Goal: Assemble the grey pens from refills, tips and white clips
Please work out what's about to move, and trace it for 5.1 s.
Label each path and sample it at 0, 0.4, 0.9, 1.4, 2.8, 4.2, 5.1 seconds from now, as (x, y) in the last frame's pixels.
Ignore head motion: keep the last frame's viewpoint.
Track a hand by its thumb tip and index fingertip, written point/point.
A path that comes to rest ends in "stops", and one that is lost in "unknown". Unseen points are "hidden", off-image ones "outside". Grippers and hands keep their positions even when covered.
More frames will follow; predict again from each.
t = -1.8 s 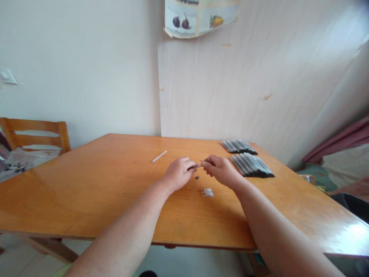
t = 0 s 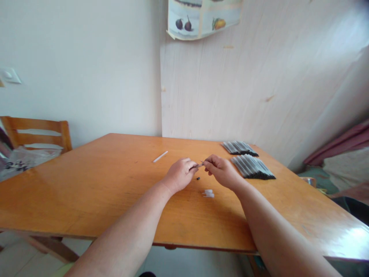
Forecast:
grey pen: (194, 167) (195, 166) (199, 166) (201, 164) (219, 156) (202, 159) (201, 160)
white pen clip cap: (209, 195) (209, 195) (209, 195) (209, 195) (194, 160) (187, 158) (188, 159)
left hand: (197, 169)/(198, 171) (199, 168)/(198, 171) (199, 170)/(197, 174) (203, 171)/(200, 168) (197, 163)/(198, 162) (189, 155)/(189, 158) (189, 155)/(189, 158)
right hand: (205, 164)/(206, 167) (207, 161)/(208, 166) (209, 159)/(211, 164) (212, 156)/(213, 160) (232, 149)/(233, 152) (214, 158)/(214, 158) (211, 158)/(211, 162)

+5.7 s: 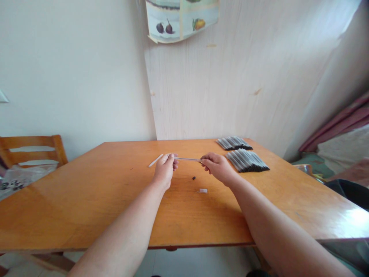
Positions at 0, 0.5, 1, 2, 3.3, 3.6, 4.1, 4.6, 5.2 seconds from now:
grey pen: (188, 159) (196, 154) (248, 150) (245, 156) hidden hidden hidden hidden hidden
translucent grey pen barrel: (156, 160) (156, 160) (156, 160) (156, 160) (156, 160) (155, 161) (158, 153) (162, 152) (165, 159)
thin black ink refill: (205, 165) (205, 165) (205, 165) (205, 165) (205, 165) (205, 165) (205, 165) (206, 166) (201, 153)
white pen clip cap: (175, 158) (185, 149) hidden hidden hidden hidden hidden hidden hidden
left hand: (174, 154)/(177, 157) (175, 155)/(172, 153) (176, 156)/(174, 154) (176, 157)/(176, 156) (150, 156)/(149, 154) (155, 167)/(153, 168) (156, 157)/(157, 155) (161, 152)/(158, 151) (168, 151)/(165, 147)
right hand: (203, 161)/(202, 163) (209, 161)/(208, 163) (252, 152)/(252, 156) (252, 161)/(254, 162) (215, 169)/(213, 170) (218, 162)/(216, 164) (213, 163)/(213, 165) (212, 170)/(215, 173) (211, 156)/(214, 159)

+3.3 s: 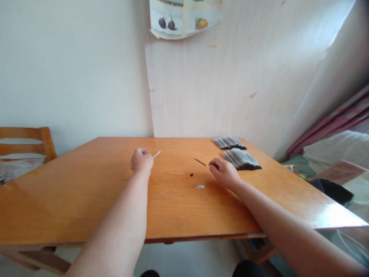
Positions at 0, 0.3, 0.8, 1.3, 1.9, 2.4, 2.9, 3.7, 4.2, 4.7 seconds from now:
translucent grey pen barrel: (155, 155) (153, 157) (156, 150) (161, 148) (164, 155) (175, 155) (177, 161) (180, 162) (180, 162) (183, 164)
thin black ink refill: (203, 164) (203, 164) (203, 164) (203, 164) (201, 151) (198, 155) (196, 160) hidden hidden hidden
small black pen tip: (191, 175) (191, 175) (191, 175) (191, 175) (191, 175) (191, 175) (191, 175) (191, 175) (196, 164) (193, 161)
left hand: (148, 152)/(147, 150) (152, 163)/(150, 164) (154, 154)/(155, 152) (159, 149)/(156, 147) (167, 148)/(164, 144) (180, 159)/(183, 156) (182, 163)/(185, 161) (184, 164)/(187, 161) (184, 164)/(188, 162) (188, 167)/(191, 166)
right hand: (212, 167)/(210, 168) (215, 160)/(213, 162) (210, 161)/(210, 163) (209, 168)/(211, 171) (209, 154)/(212, 157) (212, 156)/(215, 157) (209, 158)/(212, 159) (195, 173)/(191, 172) (197, 167)/(196, 168) (196, 163)/(196, 163)

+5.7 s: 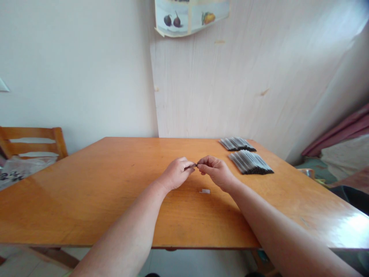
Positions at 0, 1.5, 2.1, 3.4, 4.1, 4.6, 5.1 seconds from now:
translucent grey pen barrel: (188, 167) (186, 159) (186, 158) (190, 158) (192, 156) (192, 156) (194, 158)
small black pen tip: (197, 165) (193, 155) hidden hidden hidden hidden hidden
left hand: (194, 170)/(197, 170) (196, 162)/(197, 160) (181, 149)/(182, 154) (179, 151)/(179, 150) (176, 151)/(178, 147) stops
right hand: (200, 167)/(200, 167) (203, 159)/(203, 168) (195, 170)/(197, 171) (197, 164)/(199, 167) (202, 160)/(201, 168) stops

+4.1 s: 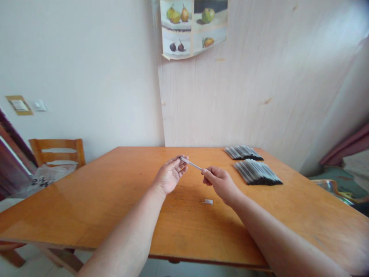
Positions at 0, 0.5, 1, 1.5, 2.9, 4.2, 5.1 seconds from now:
translucent grey pen barrel: (195, 165) (195, 166) (196, 168) (197, 165) (186, 164) (191, 167) (189, 168)
small black pen tip: hidden hidden hidden (183, 155) (173, 157) (177, 160) (176, 160)
white pen clip cap: (208, 202) (208, 202) (208, 202) (208, 202) (206, 177) (206, 176) (202, 176)
left hand: (180, 161)/(182, 157) (179, 160)/(181, 157) (180, 160)/(182, 157) (183, 159)/(188, 156) (186, 162)/(187, 164) (194, 167)/(192, 169) (192, 166)/(190, 170)
right hand: (204, 170)/(204, 178) (204, 171)/(203, 178) (207, 170)/(206, 183) (208, 167)/(206, 180) (205, 178)/(206, 178) (206, 178)/(207, 179) (203, 177)/(205, 176)

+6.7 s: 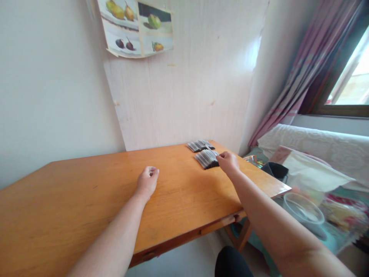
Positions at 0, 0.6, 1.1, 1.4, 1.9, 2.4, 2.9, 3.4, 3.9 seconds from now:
translucent grey pen barrel: (216, 155) (217, 156) (180, 171) (173, 172) (163, 171) (182, 161) (207, 157) stops
white pen clip cap: hidden hidden hidden hidden (153, 163) (175, 154) hidden hidden hidden
left hand: (158, 171)/(156, 171) (159, 171)/(157, 171) (173, 178)/(175, 169) (172, 176)/(173, 176) (164, 171)/(162, 170) (165, 171)/(161, 167) (165, 171)/(163, 169) stops
right hand: (218, 157)/(218, 160) (220, 159)/(220, 161) (189, 171)/(189, 172) (179, 167)/(180, 167) (176, 180)/(176, 183) (190, 168)/(192, 172) (213, 161)/(214, 164) stops

